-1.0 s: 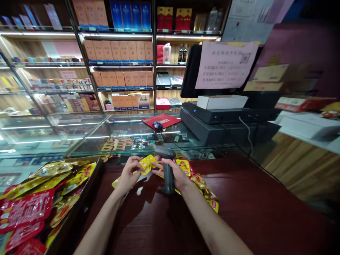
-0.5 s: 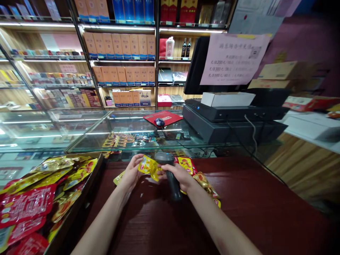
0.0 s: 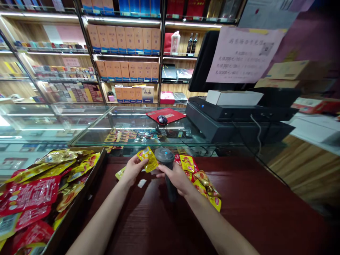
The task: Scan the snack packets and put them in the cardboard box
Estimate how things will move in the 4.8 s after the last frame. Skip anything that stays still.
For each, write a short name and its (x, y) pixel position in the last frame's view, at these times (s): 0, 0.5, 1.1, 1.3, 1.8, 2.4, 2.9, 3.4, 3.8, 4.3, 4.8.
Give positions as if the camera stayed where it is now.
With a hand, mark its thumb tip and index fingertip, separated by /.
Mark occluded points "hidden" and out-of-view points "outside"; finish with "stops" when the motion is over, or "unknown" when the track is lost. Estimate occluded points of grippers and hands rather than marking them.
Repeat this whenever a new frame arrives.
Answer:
handheld barcode scanner: (168, 170) (160, 179) (161, 178) (161, 179) (154, 184) (151, 186) (161, 176) (175, 166) (163, 175) (151, 187) (151, 187)
bright yellow snack packet: (148, 159) (145, 166) (146, 165) (146, 165) (112, 162) (72, 173) (94, 172) stops
pale yellow snack packet: (121, 174) (121, 174) (121, 174) (121, 174) (121, 174) (121, 174) (135, 168) (146, 165) (139, 158) (135, 154) (136, 153)
left hand: (149, 160)/(147, 155) (148, 164)/(146, 160) (149, 165)/(148, 160) (150, 165)/(147, 162) (110, 163)/(112, 157) (60, 163)/(57, 154) (138, 176)/(133, 164) (146, 165)/(148, 163) (140, 158)/(141, 154) (138, 154)/(138, 150) (138, 154)/(139, 150)
right hand: (158, 165)/(158, 162) (150, 172)/(152, 182) (151, 171)/(154, 181) (150, 171)/(152, 181) (141, 178)/(142, 176) (137, 179)/(138, 175) (148, 171)/(147, 171) (164, 162)/(165, 165) (152, 167)/(157, 173) (138, 181)/(144, 182) (139, 181)/(144, 183)

